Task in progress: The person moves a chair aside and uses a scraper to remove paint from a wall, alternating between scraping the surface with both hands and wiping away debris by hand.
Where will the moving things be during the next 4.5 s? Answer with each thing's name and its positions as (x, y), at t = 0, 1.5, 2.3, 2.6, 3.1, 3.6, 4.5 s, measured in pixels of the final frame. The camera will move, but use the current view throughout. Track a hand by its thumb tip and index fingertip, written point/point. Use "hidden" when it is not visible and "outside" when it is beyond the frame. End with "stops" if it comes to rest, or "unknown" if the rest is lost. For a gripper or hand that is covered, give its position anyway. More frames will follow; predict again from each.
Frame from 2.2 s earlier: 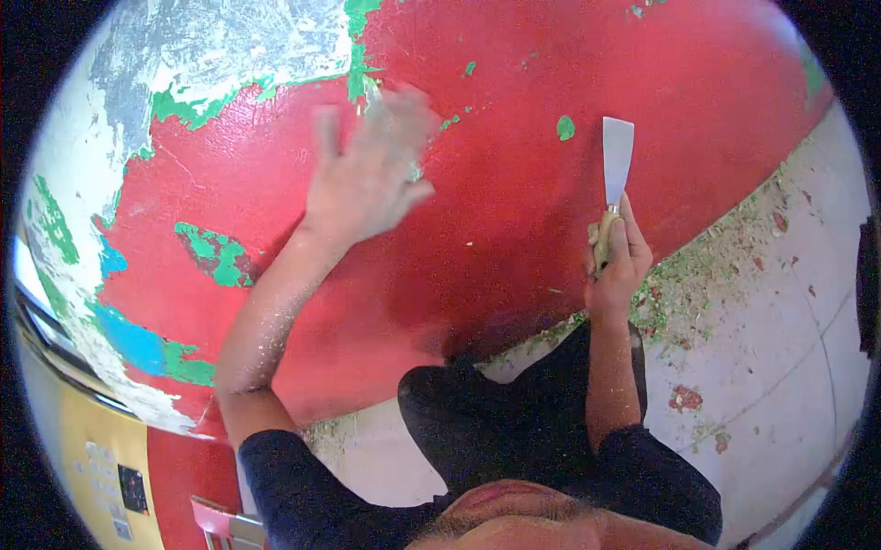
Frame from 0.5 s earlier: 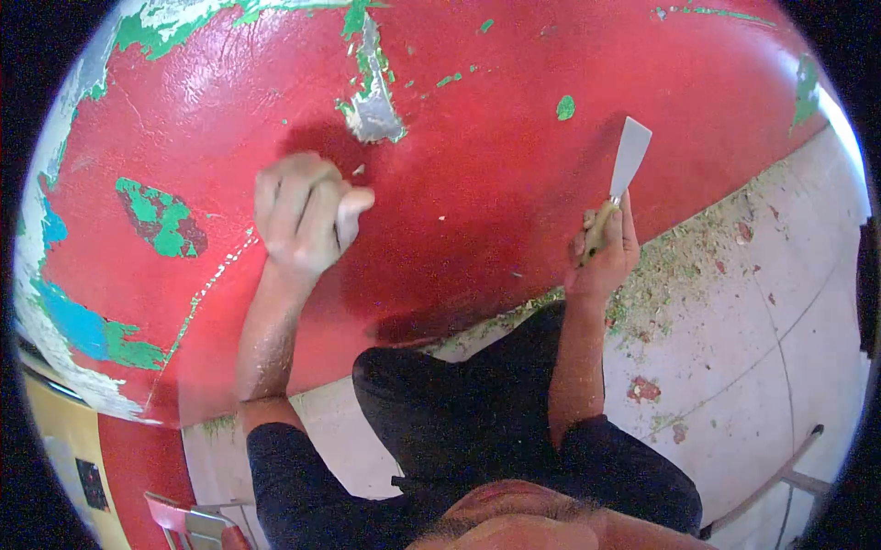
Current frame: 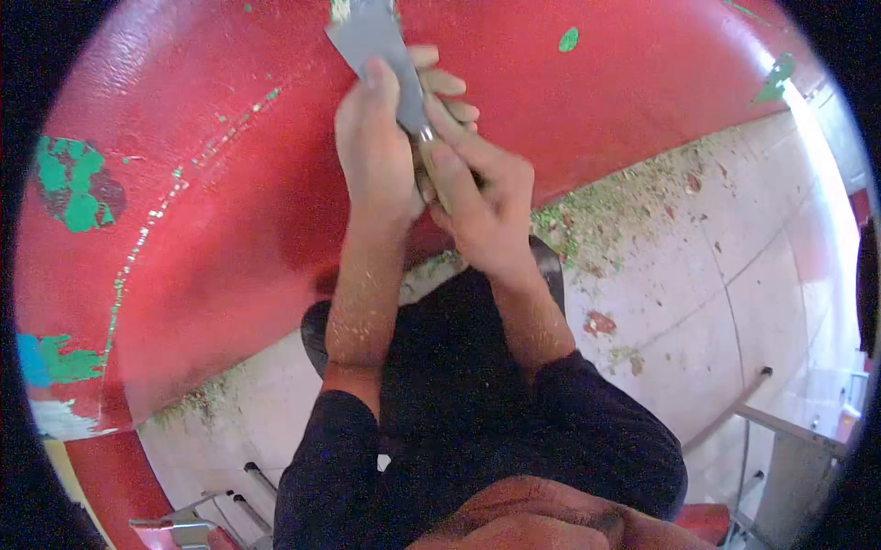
metal paint scraper with wooden handle: (410, 110) (420, 94) (428, 119) (396, 91) (538, 126) (612, 150) (415, 141)
left hand: (365, 60)/(434, 57) (393, 8)/(427, 59) (399, 32)/(427, 80) (368, 24)/(414, 59) (395, 63)/outside (346, 43)/outside (356, 124)/(446, 99)
right hand: (435, 154)/(421, 121) (426, 146)/(417, 130) (436, 155)/(433, 162) (415, 129)/(390, 125) (547, 154)/(545, 124) (613, 169)/(613, 148) (446, 184)/(436, 148)

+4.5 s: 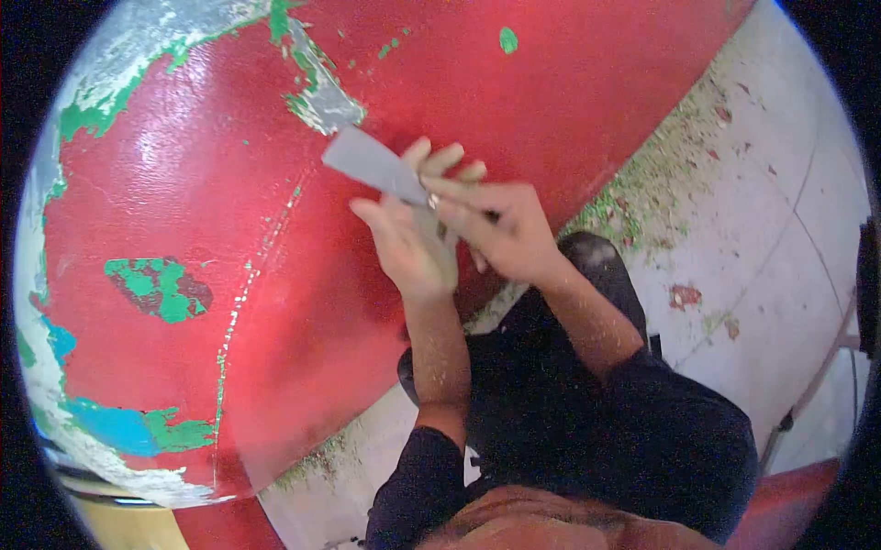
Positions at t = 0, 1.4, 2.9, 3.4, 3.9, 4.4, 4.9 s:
metal paint scraper with wooden handle: (410, 190) (388, 156) (374, 142) (377, 120) (401, 172) (363, 169) (376, 176)
left hand: (353, 196)/(419, 147) (367, 106)/(376, 105) (333, 76)/(367, 103) (379, 73)/(382, 101) (358, 110)/(387, 137) (320, 104)/(353, 124) (326, 113)/(358, 137)
right hand: (447, 214)/(430, 188) (416, 191)/(410, 178) (408, 186)/(411, 175) (392, 167)/(380, 123) (417, 198)/(402, 178) (395, 202)/(385, 188) (406, 209)/(393, 193)

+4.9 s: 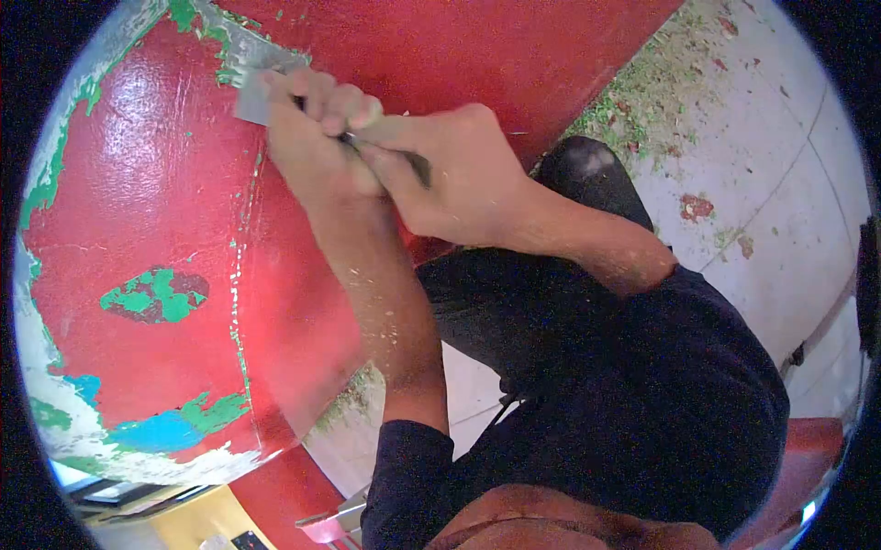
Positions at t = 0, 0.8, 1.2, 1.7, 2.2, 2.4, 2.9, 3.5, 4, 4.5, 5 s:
metal paint scraper with wooden handle: (330, 126) (343, 147) (319, 105) (529, 68) (579, 52) (574, 50) (412, 71) (354, 16) (347, 33) (361, 45) (345, 65)
left hand: (261, 76)/(301, 91) (267, 84)/(308, 103) (258, 72)/(315, 57) (352, 97)/(321, 36) unknown
right hand: (370, 155)/(353, 140) (373, 173)/(345, 160) (369, 130)/(343, 103) (539, 87)/(535, 63) (588, 72)/(582, 52) (580, 72)/(575, 47) (458, 104)/(427, 65) (388, 36)/(384, 12) (386, 63)/(388, 40) (379, 69)/(391, 44) (366, 85)/(354, 53)

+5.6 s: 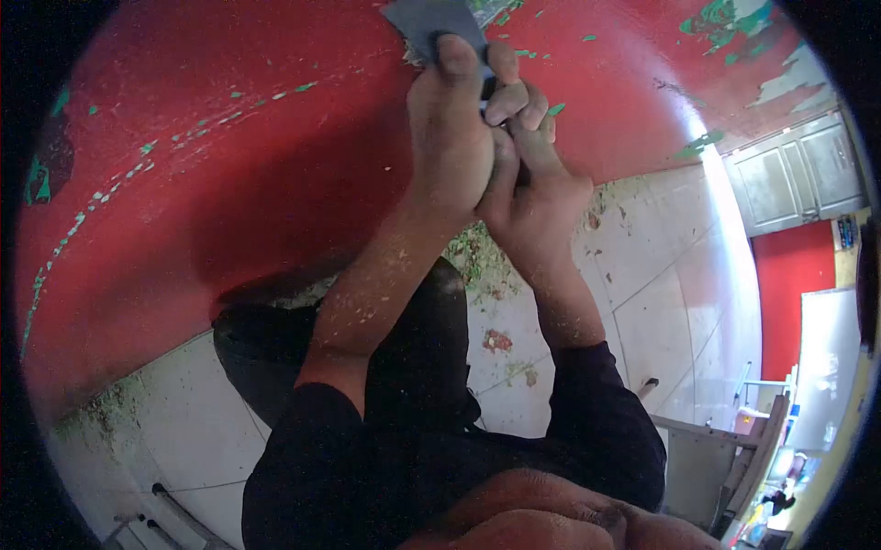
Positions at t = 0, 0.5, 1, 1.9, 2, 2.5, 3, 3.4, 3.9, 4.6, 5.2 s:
metal paint scraper with wooden handle: (482, 91) (482, 84) (486, 89) (483, 117) (481, 129) (536, 160) (575, 335) (573, 323) (570, 320) (532, 180) (475, 140)
left hand: (433, 39)/(498, 81) (463, 38)/(512, 81) (467, 33)/(512, 74) (463, 75)/(503, 113) (466, 80)/(503, 115) (536, 147)/(511, 94) (382, 15)/(362, 3) (363, 16)/(329, 24) (362, 65)/outside (520, 138)/(523, 120) (441, 72)/(482, 99)
right hand: (497, 150)/(499, 134) (510, 154)/(504, 124) (495, 151)/(496, 134) (503, 176)/(501, 152) (509, 177)/(500, 152) (561, 180)/(537, 166) (562, 340)/(572, 337) (567, 327)/(574, 323) (561, 330)/(574, 327) (538, 210)/(539, 166) (515, 175)/(495, 186)

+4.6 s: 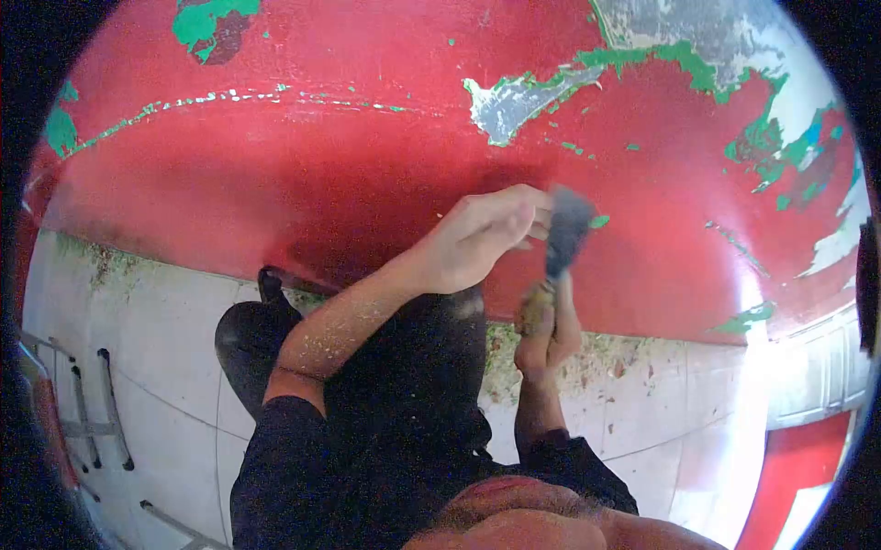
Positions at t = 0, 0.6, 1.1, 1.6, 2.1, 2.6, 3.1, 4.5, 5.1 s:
metal paint scraper with wooden handle: (553, 272) (504, 201) (502, 208) (502, 207) (510, 213) (490, 212) (502, 215) (510, 188) (553, 180)
left hand: (534, 204)/(552, 202) (495, 138)/(520, 170) (508, 138)/(525, 173) (510, 129)/(525, 166) (524, 139)/(537, 181) (488, 145)/(511, 189) (498, 154)/(526, 189) (517, 127)/(527, 171) (563, 121)/(568, 168)
right hand: (548, 299)/(565, 263) (528, 245)/(508, 249) (521, 246)/(495, 239) (510, 240)/(483, 228) (503, 248)/(499, 221) (513, 246)/(510, 206) (493, 270)/(497, 237) (504, 254)/(505, 229) (537, 238)/(544, 209)

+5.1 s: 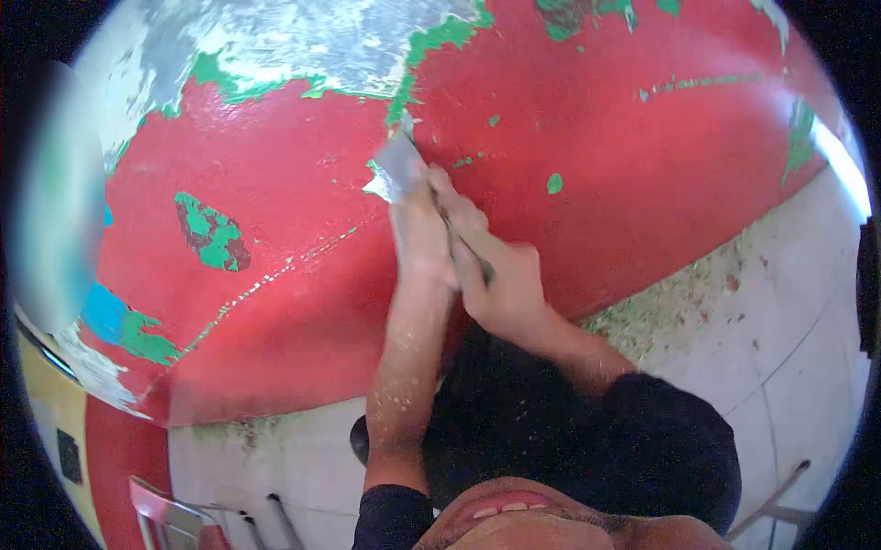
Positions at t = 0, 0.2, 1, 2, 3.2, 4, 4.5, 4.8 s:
metal paint scraper with wooden handle: (438, 206) (430, 224) (431, 223) (413, 191) (495, 327) (542, 307) (533, 309) (530, 312)
left hand: (416, 166)/(442, 190) (416, 180)/(438, 207) (398, 179)/(428, 199) (401, 154)/(426, 177) (338, 256)/(307, 239) (371, 389)/(398, 384) (450, 404)/(461, 407) (424, 205)/(377, 172)
right hand: (457, 249)/(448, 228) (455, 266)/(449, 255) (464, 261)/(453, 243) (438, 234)/(432, 215) (501, 345)/(503, 320) (532, 327)/(526, 316) (536, 334)/(527, 320) (537, 329)/(530, 311)

